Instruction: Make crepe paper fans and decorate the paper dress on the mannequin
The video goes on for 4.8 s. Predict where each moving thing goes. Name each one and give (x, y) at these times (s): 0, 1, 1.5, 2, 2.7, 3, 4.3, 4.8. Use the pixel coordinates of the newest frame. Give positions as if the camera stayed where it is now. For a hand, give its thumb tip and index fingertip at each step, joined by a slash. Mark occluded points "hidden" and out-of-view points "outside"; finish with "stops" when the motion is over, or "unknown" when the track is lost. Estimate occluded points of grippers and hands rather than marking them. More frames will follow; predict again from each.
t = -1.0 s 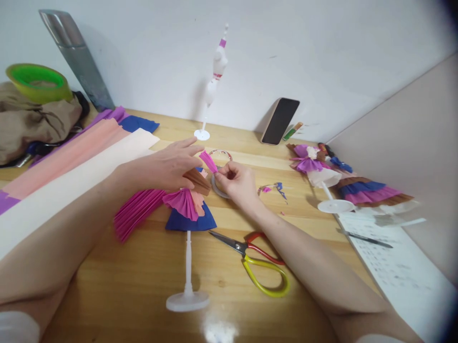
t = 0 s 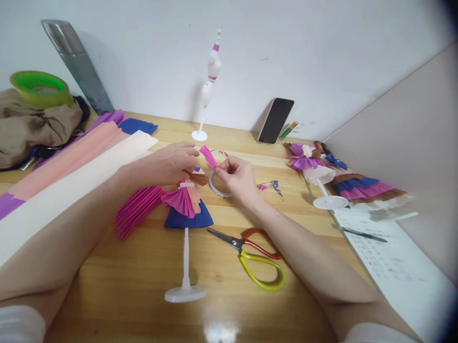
small folded magenta crepe paper strip: (208, 156) (188, 211) (185, 226) (187, 236) (191, 241) (191, 240) (187, 244) (182, 246)
folded brown crepe paper strip: (198, 197) (201, 243) (196, 249) (194, 257) (194, 256) (193, 255) (185, 253) (175, 258)
right hand: (215, 169)/(222, 174) (213, 216)/(218, 224) (216, 231)/(218, 241) (213, 239)/(215, 249) (210, 242)/(210, 252) (211, 242)/(211, 252) (197, 247)/(201, 256) (198, 247)/(199, 259)

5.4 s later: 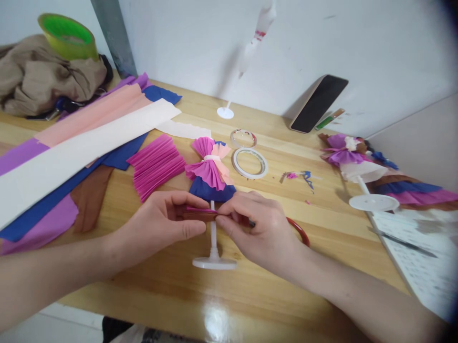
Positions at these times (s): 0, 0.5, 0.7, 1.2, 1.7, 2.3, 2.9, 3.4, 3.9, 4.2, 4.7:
small folded magenta crepe paper strip: (203, 211) (207, 213) (213, 213) (214, 217) (207, 217) (208, 216) (206, 215) (213, 218) (219, 225) (218, 225) (209, 224)
folded brown crepe paper strip: (200, 217) (204, 220) (208, 222) (207, 223) (205, 223) (196, 220) (194, 219) (215, 226) (216, 230) (215, 229) (201, 228)
left hand: (208, 225)/(211, 211) (205, 222)/(211, 213) (205, 223)/(214, 213) (206, 228)/(214, 213) (205, 227)/(212, 212) (203, 228)/(209, 206) (201, 220)/(207, 207) (199, 218)/(209, 216) (203, 222)/(210, 227) (202, 221)/(209, 227) (206, 231)/(213, 217)
right hand: (223, 214)/(223, 226) (219, 222)/(225, 230) (217, 224)/(217, 211) (217, 221)/(217, 223) (219, 221)/(214, 223) (220, 220)/(217, 225) (219, 218)/(217, 225) (211, 228)/(211, 214) (214, 225)/(220, 230) (218, 223)/(217, 229) (217, 223)/(220, 238)

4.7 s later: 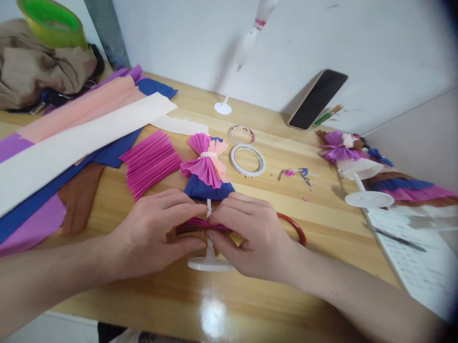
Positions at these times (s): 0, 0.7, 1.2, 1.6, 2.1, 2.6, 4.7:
small folded magenta crepe paper strip: (205, 224) (212, 209) (228, 161) (299, 63) (328, 29) (298, 55) (303, 96)
folded brown crepe paper strip: (197, 229) (212, 212) (228, 171) (297, 78) (320, 47) (293, 70) (295, 106)
scissors with red and yellow handles: (293, 228) (293, 228) (293, 228) (284, 235) outside (367, 108) (354, 124)
left hand: (202, 231)/(209, 217) (192, 209)/(204, 210) (208, 162)/(239, 158) (267, 83)/(311, 71) (296, 62)/(309, 62) (270, 73)/(285, 80) (279, 94)/(281, 112)
right hand: (213, 223)/(216, 238) (225, 210)/(217, 211) (277, 227)/(264, 226) (298, 247)/(266, 226) outside/(357, 146) (354, 124)/(296, 124) (311, 141)/(291, 154)

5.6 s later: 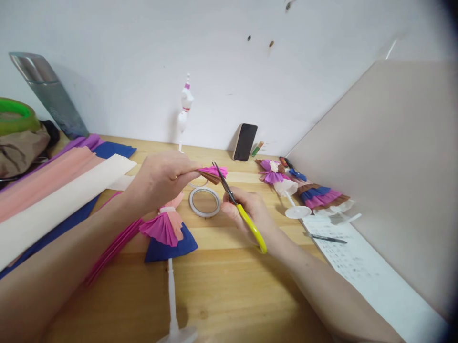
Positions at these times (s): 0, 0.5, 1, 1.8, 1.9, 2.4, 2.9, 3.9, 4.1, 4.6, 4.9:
small folded magenta crepe paper strip: (211, 171) (206, 165) (212, 163) (197, 140) (199, 142) (207, 153) (214, 163) (217, 173) (218, 172) (218, 173) (218, 168)
folded brown crepe paper strip: (209, 177) (206, 172) (214, 171) (199, 147) (200, 148) (218, 179) (215, 170) (224, 176) (223, 175) (223, 176) (219, 175)
scissors with red and yellow handles: (234, 201) (240, 194) (243, 193) (253, 197) (252, 203) (249, 212) (244, 192) (231, 203) (231, 203) (229, 200) (233, 194)
left hand: (198, 170)/(206, 177) (199, 167)/(214, 175) (208, 174)/(217, 167) (192, 155)/(195, 155) (195, 158)/(197, 160) (215, 186)/(218, 187) (202, 174)/(212, 168) (205, 181)/(212, 178) (206, 182)/(213, 180) (207, 184)/(212, 184) (204, 176)/(211, 180)
right hand: (217, 203)/(228, 212) (223, 193)/(232, 206) (226, 200)/(222, 192) (252, 199)/(251, 202) (252, 201)/(251, 205) (257, 213)/(245, 212) (237, 198)/(229, 193) (227, 201)/(220, 212) (225, 200)/(219, 212) (225, 199)/(219, 215) (223, 195)/(218, 202)

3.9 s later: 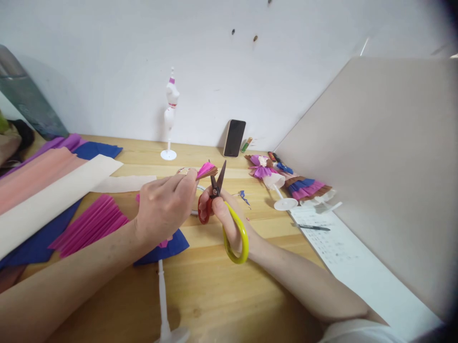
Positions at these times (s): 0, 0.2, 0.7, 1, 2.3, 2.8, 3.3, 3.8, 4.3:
small folded magenta crepe paper strip: (204, 170) (204, 168) (205, 170) (205, 165) (189, 187) hidden hidden hidden hidden
folded brown crepe paper strip: (210, 172) (210, 171) (210, 173) (207, 171) (193, 196) stops
left hand: (192, 178)/(199, 175) (193, 180)/(200, 177) (194, 182)/(200, 182) (191, 174)/(199, 177) (183, 198)/(178, 207) stops
right hand: (213, 198)/(209, 209) (212, 196)/(208, 209) (212, 195)/(208, 212) (211, 191)/(207, 199) (206, 202)/(208, 188) (205, 202)/(210, 186) (205, 203)/(211, 187) (205, 203)/(212, 191) (206, 201)/(216, 194)

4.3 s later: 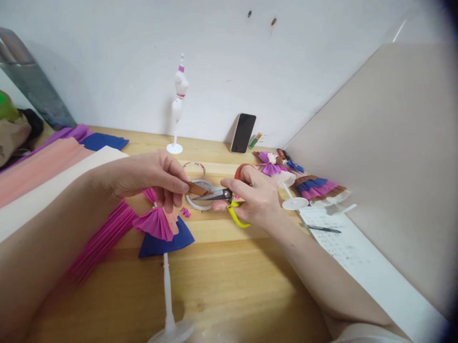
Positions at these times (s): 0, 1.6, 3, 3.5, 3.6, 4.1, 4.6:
folded brown crepe paper strip: (198, 190) (209, 170) (216, 167) (219, 163) stops
scissors with red and yellow handles: (228, 195) (253, 172) (248, 183) (240, 186) (240, 187) (237, 188) (236, 189)
left hand: (193, 194)/(183, 202) (197, 169)/(206, 168) (213, 176)/(215, 185) (217, 173)/(219, 187) (217, 173)/(220, 187) (221, 175)/(219, 185) (220, 175)/(219, 185)
right hand: (214, 196)/(223, 190) (237, 179)/(231, 168) (227, 192)/(223, 176) (230, 192)/(216, 190) (228, 193)/(216, 191) (221, 192)/(214, 190) (219, 191)/(216, 192)

